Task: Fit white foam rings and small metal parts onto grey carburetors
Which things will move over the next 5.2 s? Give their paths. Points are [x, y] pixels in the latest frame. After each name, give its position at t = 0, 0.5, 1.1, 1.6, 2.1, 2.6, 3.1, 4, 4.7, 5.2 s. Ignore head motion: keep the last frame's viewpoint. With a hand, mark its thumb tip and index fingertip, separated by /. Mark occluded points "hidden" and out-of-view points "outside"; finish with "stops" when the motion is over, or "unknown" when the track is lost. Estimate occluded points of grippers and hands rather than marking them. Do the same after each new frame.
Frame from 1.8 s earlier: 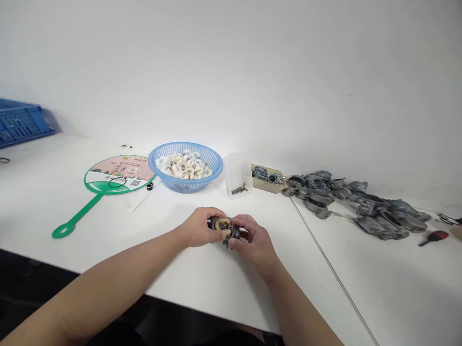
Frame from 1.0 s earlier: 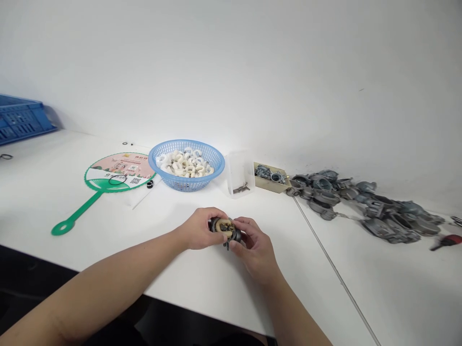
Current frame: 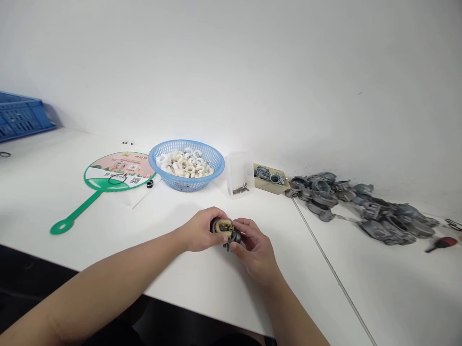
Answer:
left hand: [226, 238]/[227, 223] [227, 238]/[229, 223] [228, 236]/[231, 222] [229, 237]/[229, 223] [231, 240]/[228, 223] [233, 240]/[228, 224] stops
right hand: [230, 241]/[229, 222] [232, 241]/[228, 222] [232, 239]/[229, 221] [231, 239]/[229, 220] [234, 239]/[233, 228] [237, 233]/[235, 238] [242, 231]/[240, 235] [244, 234]/[244, 234] [244, 237]/[243, 234] [244, 239]/[243, 234]

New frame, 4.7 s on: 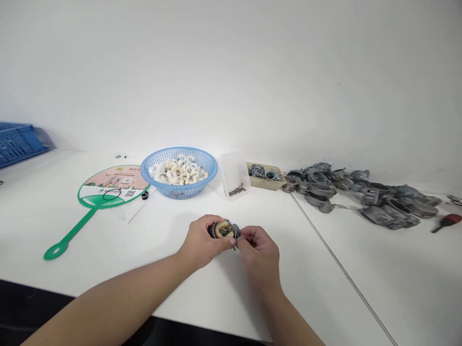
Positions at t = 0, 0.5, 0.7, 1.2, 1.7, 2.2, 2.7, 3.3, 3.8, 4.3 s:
grey carburetor with yellowish ring: [225, 232] [225, 232] [225, 233] [225, 232] [227, 232] [228, 237] [227, 245] stops
left hand: [234, 242]/[226, 225] [234, 243]/[225, 224] [233, 243]/[226, 225] [233, 243]/[227, 226] [232, 243]/[228, 227] [232, 244]/[228, 229] [231, 251]/[230, 233] [231, 252]/[229, 233] [231, 254]/[230, 233] [229, 253]/[229, 228]
right hand: [241, 239]/[240, 237] [242, 241]/[240, 236] [241, 241]/[240, 233] [242, 241]/[241, 232] [239, 241]/[240, 232] [238, 242]/[239, 242] [235, 246]/[233, 231] [234, 242]/[236, 227] [234, 245]/[238, 221] [227, 259]/[227, 223]

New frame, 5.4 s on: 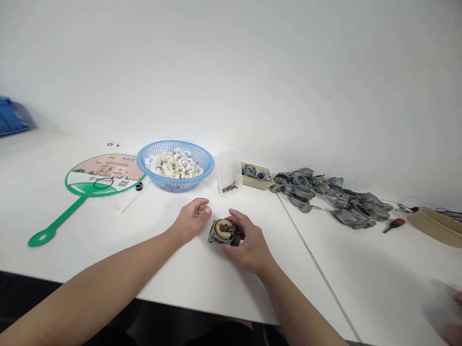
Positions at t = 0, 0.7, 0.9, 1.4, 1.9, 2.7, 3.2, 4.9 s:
grey carburetor with yellowish ring: [224, 232] [388, 254] [389, 260] [388, 261] [425, 271] [425, 271] hidden hidden
left hand: [210, 208]/[208, 202] [209, 214]/[205, 210] [210, 214]/[206, 210] [210, 215]/[206, 211] [211, 217]/[207, 213] [211, 214]/[208, 217] [212, 205]/[209, 210] [213, 202]/[205, 207]
right hand: [223, 243]/[227, 210] [358, 244]/[399, 244] [366, 251]/[405, 255] [361, 251]/[399, 257] [316, 225]/[349, 215] [190, 227]/[195, 199] [194, 210]/[198, 191] unknown

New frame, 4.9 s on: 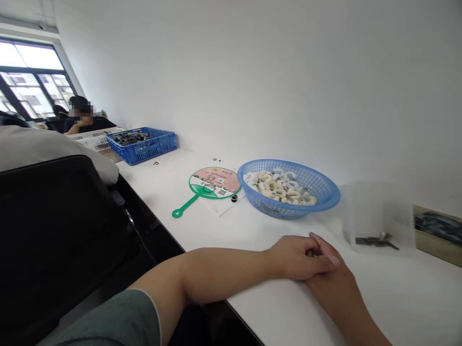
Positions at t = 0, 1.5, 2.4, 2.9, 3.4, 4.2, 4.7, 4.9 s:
grey carburetor: hidden [187, 160] [187, 160] [199, 168] [205, 167] [387, 293] [354, 277] [340, 267]
left hand: [340, 267]/[322, 268] [322, 278]/[327, 284] [215, 173]/[212, 168] [204, 175]/[198, 167] [211, 175]/[201, 170] [355, 308]/[345, 257] [353, 302]/[332, 250] [343, 291]/[322, 249]

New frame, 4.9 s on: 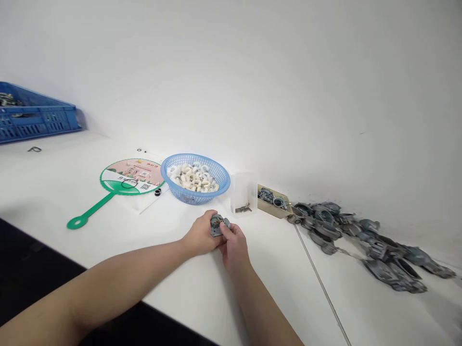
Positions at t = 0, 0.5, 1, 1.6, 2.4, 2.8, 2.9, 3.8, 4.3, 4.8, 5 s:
grey carburetor: [219, 225] [212, 229] [210, 227] [205, 220] [202, 223] [203, 224] [203, 224] [203, 228] [210, 226] stops
white foam ring: hidden hidden hidden [206, 179] [235, 192] [223, 228] [221, 228] [215, 231] [214, 225] stops
left hand: [224, 236]/[218, 213] [216, 244]/[217, 216] [217, 246]/[220, 219] [220, 243]/[222, 215] [217, 244]/[218, 215] [216, 246]/[218, 212] [217, 247]/[218, 211] [219, 240]/[225, 221] [219, 236]/[219, 217] [218, 235]/[220, 219] [218, 236]/[220, 221]
right hand: [221, 220]/[224, 226] [218, 239]/[220, 220] [234, 221]/[235, 215] [208, 184]/[204, 180] [234, 188]/[234, 183] [226, 226]/[227, 220] [225, 225]/[226, 219] [225, 234]/[222, 224] [224, 230]/[226, 223] stops

